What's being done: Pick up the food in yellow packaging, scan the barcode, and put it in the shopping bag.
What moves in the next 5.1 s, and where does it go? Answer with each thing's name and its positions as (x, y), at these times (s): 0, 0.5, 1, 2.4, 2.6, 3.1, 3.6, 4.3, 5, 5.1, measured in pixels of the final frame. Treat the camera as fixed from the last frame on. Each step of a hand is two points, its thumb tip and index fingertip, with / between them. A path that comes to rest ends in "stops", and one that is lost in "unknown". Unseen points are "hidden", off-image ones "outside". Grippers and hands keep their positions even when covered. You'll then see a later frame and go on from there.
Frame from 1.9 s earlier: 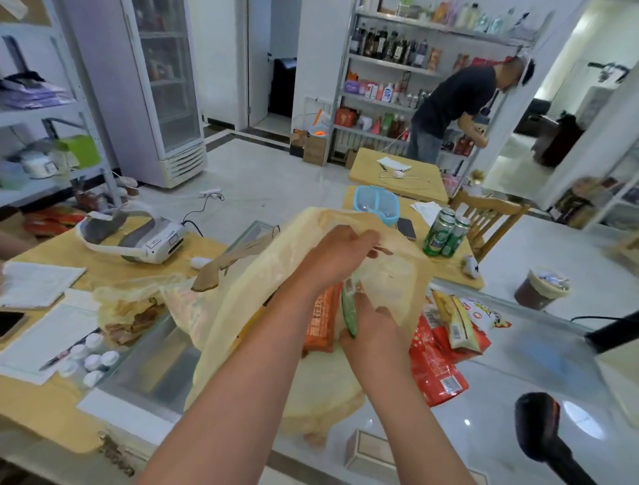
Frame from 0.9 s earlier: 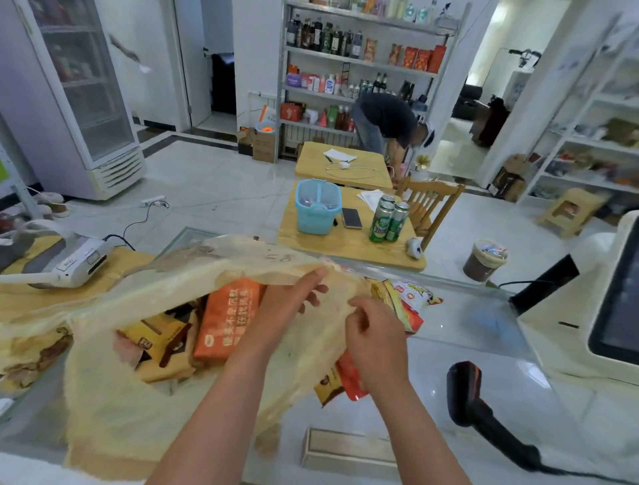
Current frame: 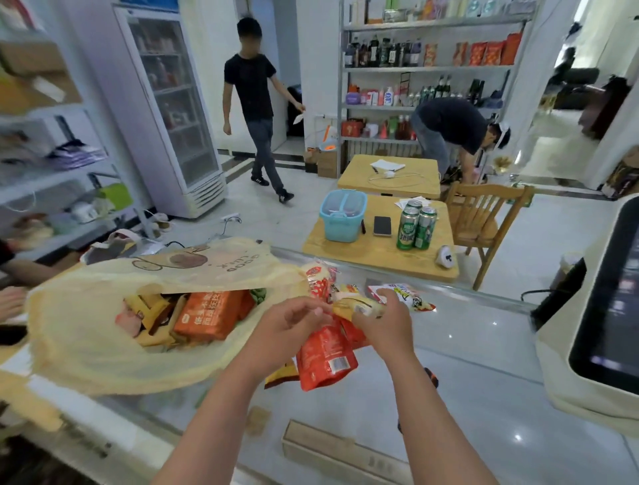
yellow snack packet: (354, 307) (339, 363) (315, 399) (366, 412) (367, 416) stops
black handheld barcode scanner: (430, 380) (430, 380) (430, 380) (438, 411) (448, 417) (455, 427) (447, 432) (455, 440) (460, 433) (454, 434)
left hand: (321, 308)/(332, 308) (352, 322)/(371, 347) (330, 354)/(353, 366) (375, 366)/(377, 388) (377, 370)/(381, 394) (379, 370)/(382, 395) (379, 371)/(381, 396) stops
right hand: (355, 307)/(375, 285) (363, 344)/(341, 293) (335, 341)/(337, 351) (446, 440)/(449, 431) (457, 449)/(464, 450) (462, 463)/(471, 462) (455, 470)/(456, 460) (463, 477)/(471, 473) (458, 472)/(459, 443) (456, 472)/(458, 440)

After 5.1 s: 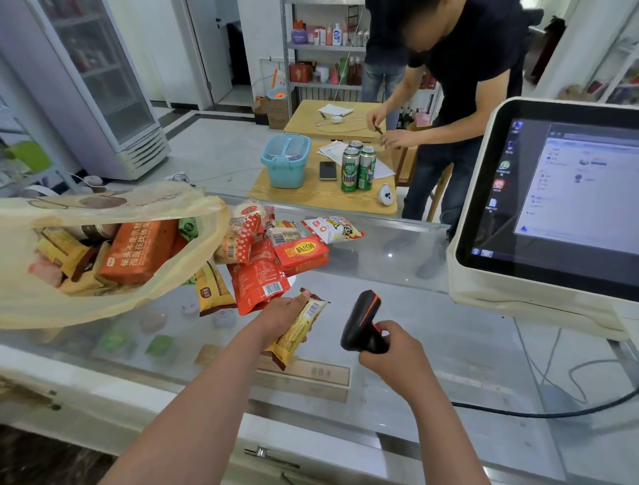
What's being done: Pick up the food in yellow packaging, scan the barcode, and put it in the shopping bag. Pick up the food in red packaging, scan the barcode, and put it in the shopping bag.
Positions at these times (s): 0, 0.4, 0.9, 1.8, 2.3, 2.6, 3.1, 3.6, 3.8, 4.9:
yellow snack packet: (297, 329) (286, 315) (163, 285) (20, 251) hidden hidden hidden hidden hidden hidden
red snack pouch: (258, 278) (258, 278) (258, 278) (258, 278) (258, 278) (258, 278) (258, 278) (278, 276) (292, 266) (258, 230)
pale yellow plastic shopping bag: (105, 254) (105, 254) (105, 254) (94, 229) (92, 237) (95, 255) stops
left hand: (308, 290)/(310, 313) (277, 270)/(295, 287) (43, 251)/outside outside outside (125, 240)/(126, 265) (254, 264)/(264, 271) (261, 274)/(258, 285) (287, 261)/(294, 289) (258, 268)/(270, 248)
right hand: (364, 352)/(368, 330) (317, 302)/(335, 280) (148, 306)/(172, 271) (9, 268)/(16, 259) (50, 260)/(32, 265) (154, 246)/(135, 240) (282, 264)/(290, 263) (298, 272)/(291, 266) (313, 268)/(309, 259) (256, 269)/(253, 269)

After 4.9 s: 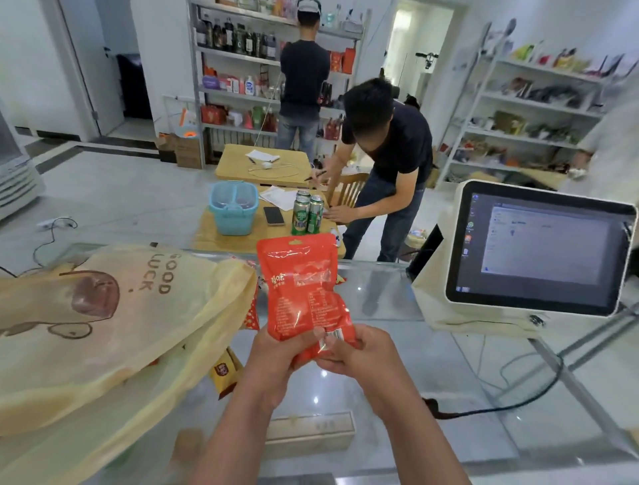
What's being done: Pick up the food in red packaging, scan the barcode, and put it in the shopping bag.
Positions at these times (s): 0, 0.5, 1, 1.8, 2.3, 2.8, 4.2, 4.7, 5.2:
red snack pouch: (303, 295) (311, 303) (307, 305) (315, 314) (314, 314) (311, 317) (314, 320) (342, 311) (268, 343)
black handheld barcode scanner: (430, 407) (430, 407) (376, 374) (396, 358) (392, 362) (393, 365) (394, 372) (381, 358) (381, 358)
left hand: (323, 334)/(315, 310) (329, 341)/(318, 315) (327, 335)/(312, 319) (341, 337)/(326, 328) (341, 337)/(323, 328) (337, 339)/(319, 331) (340, 343)/(323, 334) (348, 340)/(338, 331) (121, 377)/(129, 411)
right hand: (322, 335)/(320, 336) (334, 346)/(326, 346) (383, 366)/(384, 357) (397, 380)/(407, 381) (394, 381)/(399, 383) (396, 384)/(403, 390) (395, 393)/(396, 376) (347, 352)/(353, 316) (273, 354)/(269, 347)

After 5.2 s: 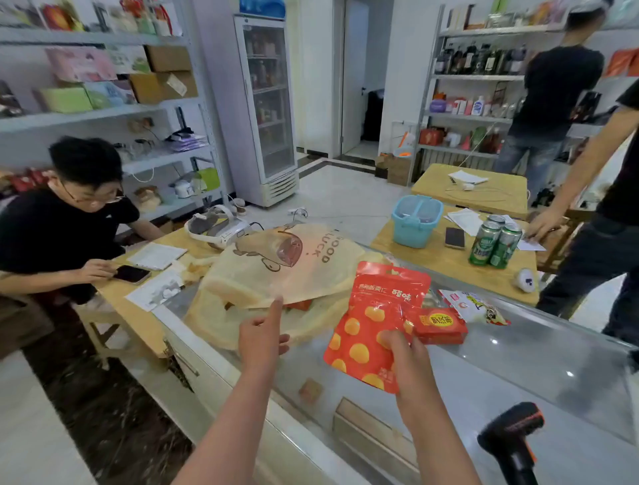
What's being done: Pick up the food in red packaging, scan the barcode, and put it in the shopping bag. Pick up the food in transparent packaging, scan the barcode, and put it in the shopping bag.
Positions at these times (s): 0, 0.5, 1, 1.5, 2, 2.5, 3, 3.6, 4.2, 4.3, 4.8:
red snack pouch: (376, 325) (283, 317) (292, 248) (308, 238) (296, 255) stops
clear and white snack packet with red edges: (473, 307) (473, 307) (473, 307) (473, 307) (473, 307) (473, 307) (467, 304) (457, 298) (480, 305) (482, 313) (509, 309)
pale yellow plastic shopping bag: (280, 285) (246, 265) (223, 248) (248, 258) (300, 280) stops
left hand: (278, 296)/(276, 321) (245, 209)/(258, 230) (231, 188)/(210, 221) (243, 200)/(234, 238) (375, 279)/(375, 293) (446, 284)/(457, 290) (442, 273)/(456, 275) (434, 280)/(448, 284) (477, 288)/(485, 285) (477, 293)/(484, 289) (488, 263)/(500, 274)
right hand: (375, 334)/(374, 327) (282, 316)/(285, 307) (296, 245)/(301, 247) (298, 246)/(302, 233) (384, 315)/(367, 307) (460, 312)/(472, 303) (468, 311)/(466, 310) (462, 298)/(471, 300) (492, 250)/(494, 277) (495, 257)/(493, 281) (521, 320)/(533, 317)

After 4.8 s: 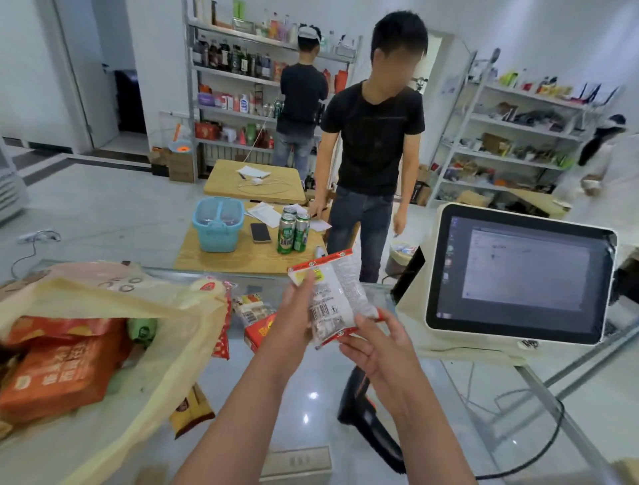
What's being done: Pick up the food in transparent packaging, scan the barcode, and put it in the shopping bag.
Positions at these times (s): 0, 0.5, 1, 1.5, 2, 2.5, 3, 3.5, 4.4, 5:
clear and white snack packet with red edges: (333, 297) (372, 315) (350, 325) (326, 339) (319, 359) stops
black handheld barcode scanner: (357, 406) (357, 406) (357, 406) (369, 393) (381, 392) (374, 394) stops
left hand: (318, 270)/(325, 274) (389, 298)/(385, 297) (358, 314)/(356, 313) (330, 328)/(327, 327) (323, 351)/(320, 347) stops
right hand: (355, 313)/(358, 304) (400, 325)/(393, 318) (391, 370)/(391, 364) (366, 418)/(372, 405) (386, 416)/(388, 413) (378, 416)/(378, 407) (377, 415)/(376, 406) (377, 416)/(379, 408) (380, 413)/(381, 406) (379, 411)/(380, 404)

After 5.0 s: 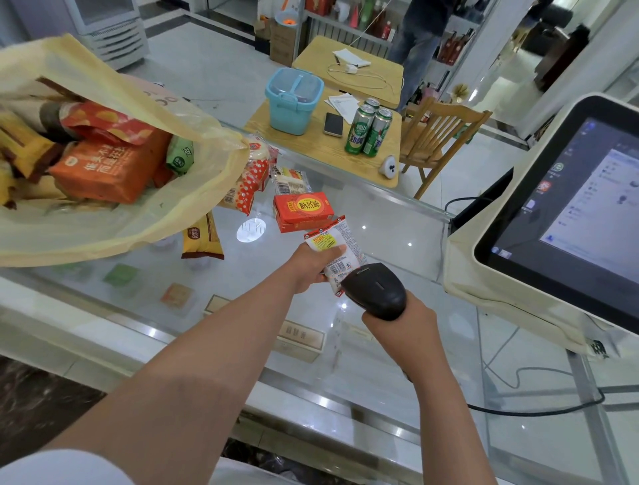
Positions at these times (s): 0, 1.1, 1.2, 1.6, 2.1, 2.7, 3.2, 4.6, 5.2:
clear and white snack packet with red edges: (336, 253) (365, 239) (376, 233) (388, 231) (383, 227) (380, 210) (381, 204) (335, 242) (268, 214)
black handheld barcode scanner: (374, 291) (429, 267) (440, 263) (459, 267) (452, 272) (441, 275) (442, 268) (381, 290) (359, 296)
left hand: (343, 248)/(340, 242) (374, 229)/(374, 226) (388, 223)/(387, 221) (401, 217)/(402, 219) (400, 216)/(400, 222) (396, 202)/(391, 202) (395, 197)/(390, 197) (351, 231)/(343, 225) (273, 150)/(280, 199)
right hand: (372, 313)/(376, 307) (396, 280)/(415, 270) (404, 276)/(423, 262) (408, 282)/(427, 278) (413, 292)/(421, 289) (429, 306)/(440, 307) (431, 300)/(439, 301) (368, 314)/(380, 298) (248, 236)/(271, 180)

